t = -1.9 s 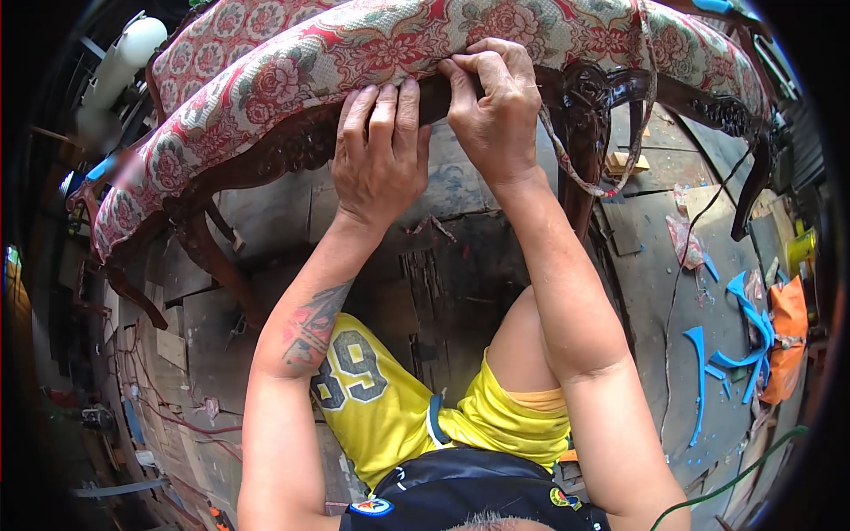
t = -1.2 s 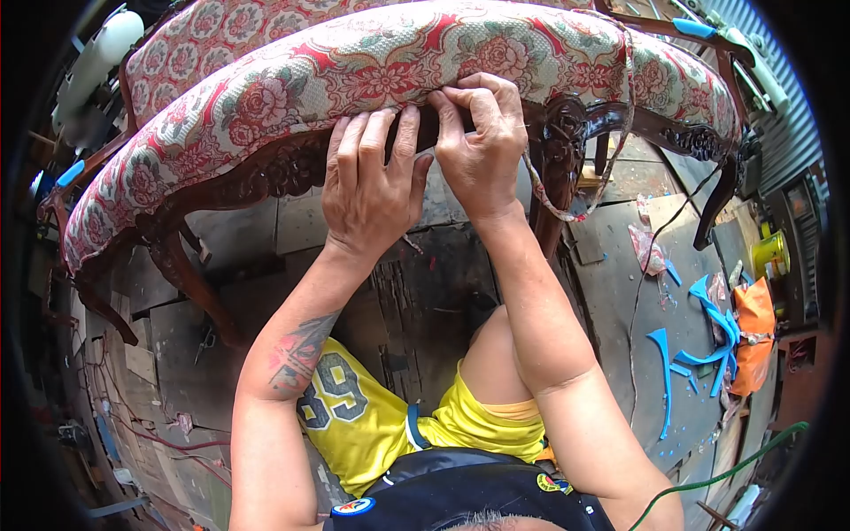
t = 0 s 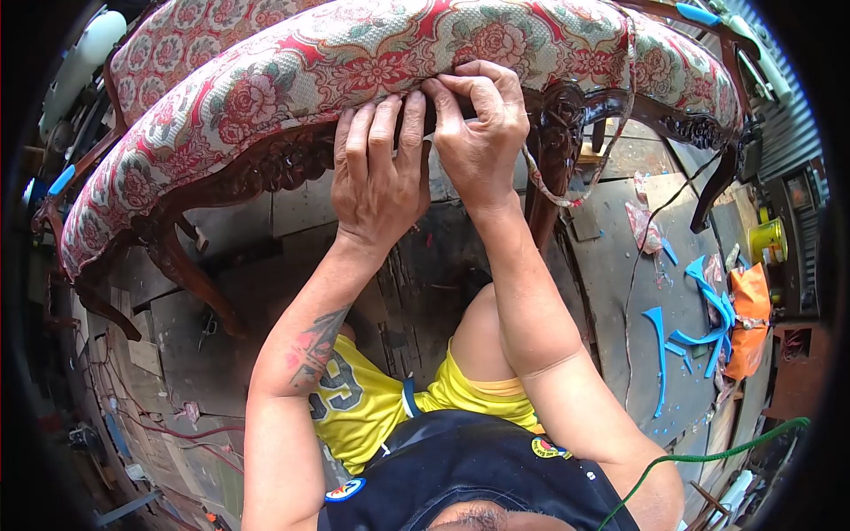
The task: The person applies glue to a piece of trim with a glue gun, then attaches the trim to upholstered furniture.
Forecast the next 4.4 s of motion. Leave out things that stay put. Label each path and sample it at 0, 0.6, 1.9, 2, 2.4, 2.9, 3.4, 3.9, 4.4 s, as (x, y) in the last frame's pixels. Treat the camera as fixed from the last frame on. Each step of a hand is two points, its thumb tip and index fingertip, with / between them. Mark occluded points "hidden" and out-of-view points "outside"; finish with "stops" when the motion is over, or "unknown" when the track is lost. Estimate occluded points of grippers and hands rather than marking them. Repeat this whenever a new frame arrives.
floral fabric trim strip: (563, 203) (572, 206) (562, 205) (560, 206) (560, 206) (592, 174) (548, 208) (556, 199) (554, 199)
right hand: (435, 85)/(443, 80) (476, 87)/(484, 71) (512, 427)/(444, 369) (699, 305)/(671, 258) (627, 221)/(626, 207) (478, 117)/(478, 99) (447, 90)/(451, 107) (481, 99)/(455, 82) (478, 106)/(458, 87)

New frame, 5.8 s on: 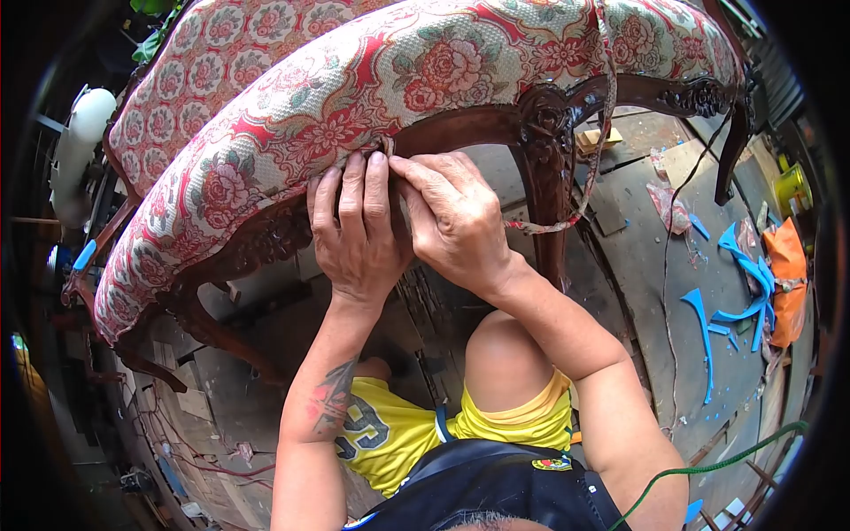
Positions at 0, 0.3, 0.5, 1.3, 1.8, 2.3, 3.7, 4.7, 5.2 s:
floral fabric trim strip: (545, 228) (545, 229) (547, 229) (485, 203) (544, 232) (548, 237) (577, 190) (584, 180) (582, 183)
yellow glue gun: (575, 437) (583, 434) (586, 433) (593, 430) (593, 430) (633, 390) (503, 182) stops
left hand: (394, 190)/(372, 155) (393, 190)/(375, 152) (396, 187)/(387, 150) (402, 179)/(387, 139) (385, 192)/(396, 151) stops
right hand: (409, 193)/(396, 164) (409, 188)/(400, 163) (410, 186)/(406, 162) (613, 417)/(619, 420) (590, 424)/(584, 427) (627, 386)/(630, 379) (478, 226)/(458, 209) (475, 216)/(464, 213) (470, 219)/(463, 218)

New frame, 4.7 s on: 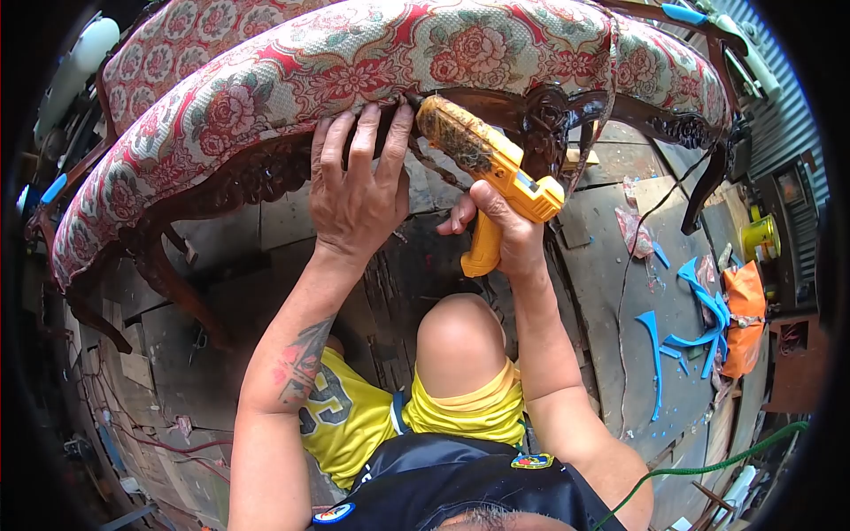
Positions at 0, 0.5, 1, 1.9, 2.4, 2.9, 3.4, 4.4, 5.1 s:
yellow glue gun: (494, 165) (493, 165) (495, 163) (497, 162) (499, 162) (502, 162) (505, 162) (511, 162) (515, 161)
right hand: (474, 186)/(462, 183) (469, 188)/(461, 187) (470, 187)/(462, 190) (475, 184)/(462, 184) (478, 185)/(464, 181) (479, 185)/(466, 184) (484, 185)/(470, 176) (489, 183)/(474, 166) (493, 182)/(476, 162)

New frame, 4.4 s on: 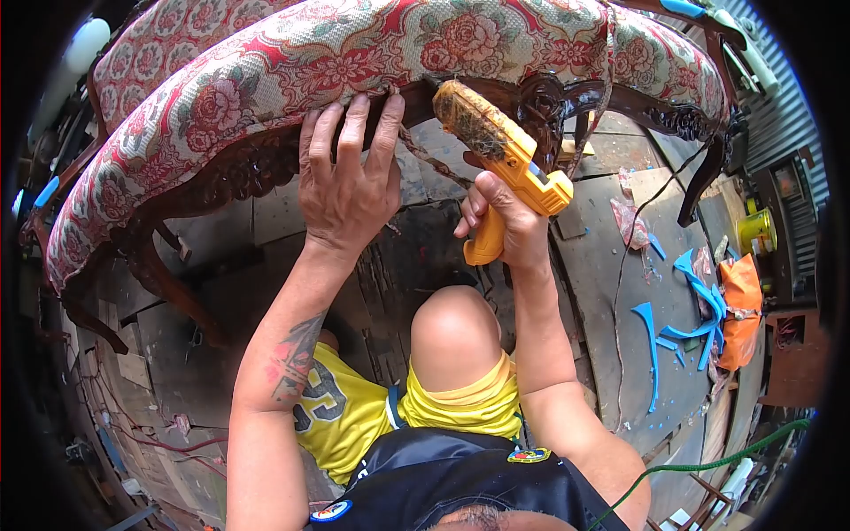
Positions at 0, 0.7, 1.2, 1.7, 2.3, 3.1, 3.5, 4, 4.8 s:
floral fabric trim strip: (575, 162) (575, 161) (576, 162) (577, 164) (577, 164) (474, 190) (525, 212) (529, 212) (542, 213)
yellow glue gun: (505, 153) (510, 152) (513, 152) (518, 153) (520, 152) (528, 157) (643, 251) (574, 427) (526, 434)
right hand: (482, 174)/(467, 157) (486, 173)/(469, 153) (487, 175)/(478, 164) (492, 175)/(481, 160) (497, 174)/(482, 155) (479, 174)/(490, 163) (598, 243)/(625, 231) (564, 425)/(583, 433) (419, 137)/(422, 112)

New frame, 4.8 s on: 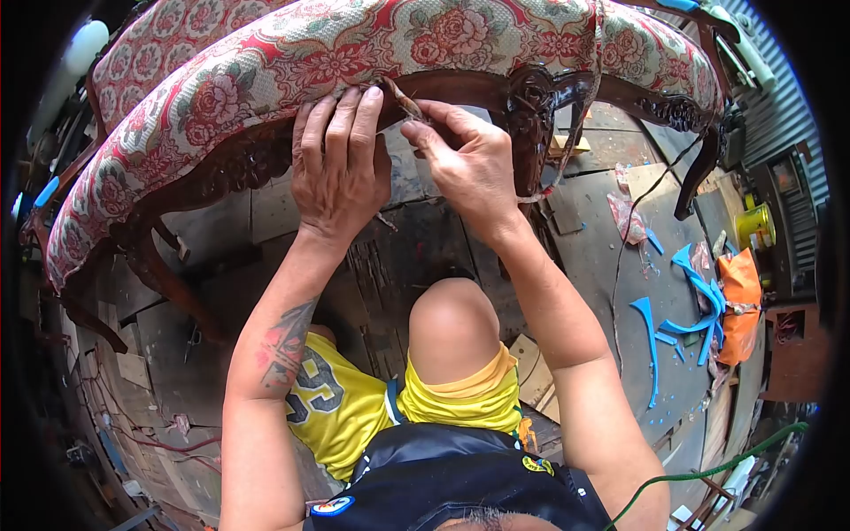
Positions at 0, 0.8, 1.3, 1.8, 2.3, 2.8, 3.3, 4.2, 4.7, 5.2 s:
floral fabric trim strip: (531, 199) (526, 184) stops
left hand: (371, 134)/(385, 91) (374, 134)/(380, 87) (381, 131)/(383, 84) (388, 128)/(384, 83) (391, 129)/(384, 84) (391, 128)/(392, 82) (395, 126)/(397, 80) (396, 123)/(392, 78) (394, 123)/(393, 80) (388, 127)/(393, 81)
right hand: (408, 127)/(412, 104) (446, 68)/(425, 53) (444, 84)/(426, 65) (444, 82)/(417, 63) (456, 95)/(421, 67) (459, 89)/(419, 64) (448, 98)/(421, 65) (451, 93)/(417, 62) (444, 99)/(423, 68) (442, 96)/(425, 68)

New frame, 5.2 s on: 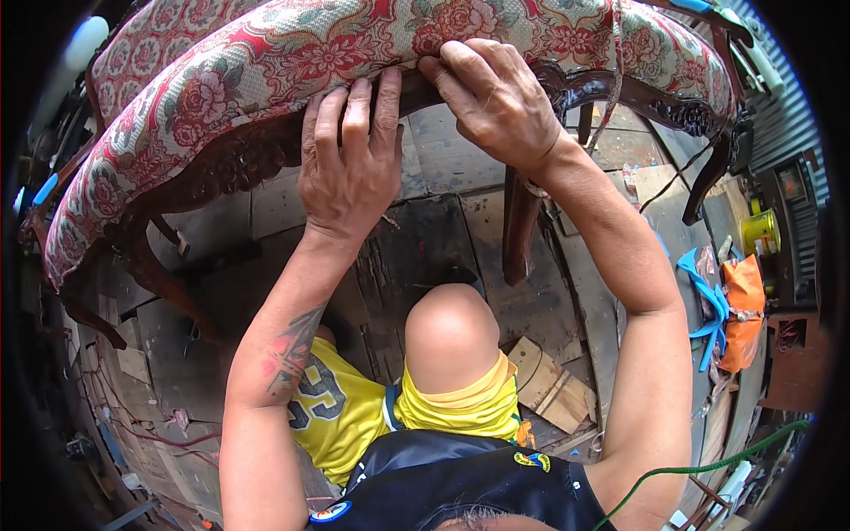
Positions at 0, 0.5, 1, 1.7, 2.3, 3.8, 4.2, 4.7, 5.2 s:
floral fabric trim strip: (537, 191) (591, 145) (594, 144) (589, 137) (580, 181) (547, 189) stops
left hand: (390, 125)/(395, 76) (393, 123)/(396, 75) (402, 120)/(406, 70) (404, 115)/(409, 70) (406, 113)/(412, 68) (405, 113)/(410, 70) (408, 118)/(414, 69) (413, 112)/(423, 65) (418, 116)/(423, 67)
right hand: (449, 93)/(431, 62) (449, 98)/(434, 64) (456, 96)/(432, 63) (462, 78)/(451, 50) (449, 95)/(442, 70) (473, 81)/(448, 60) (484, 86)/(447, 59) (468, 96)/(449, 59) (466, 97)/(450, 60)

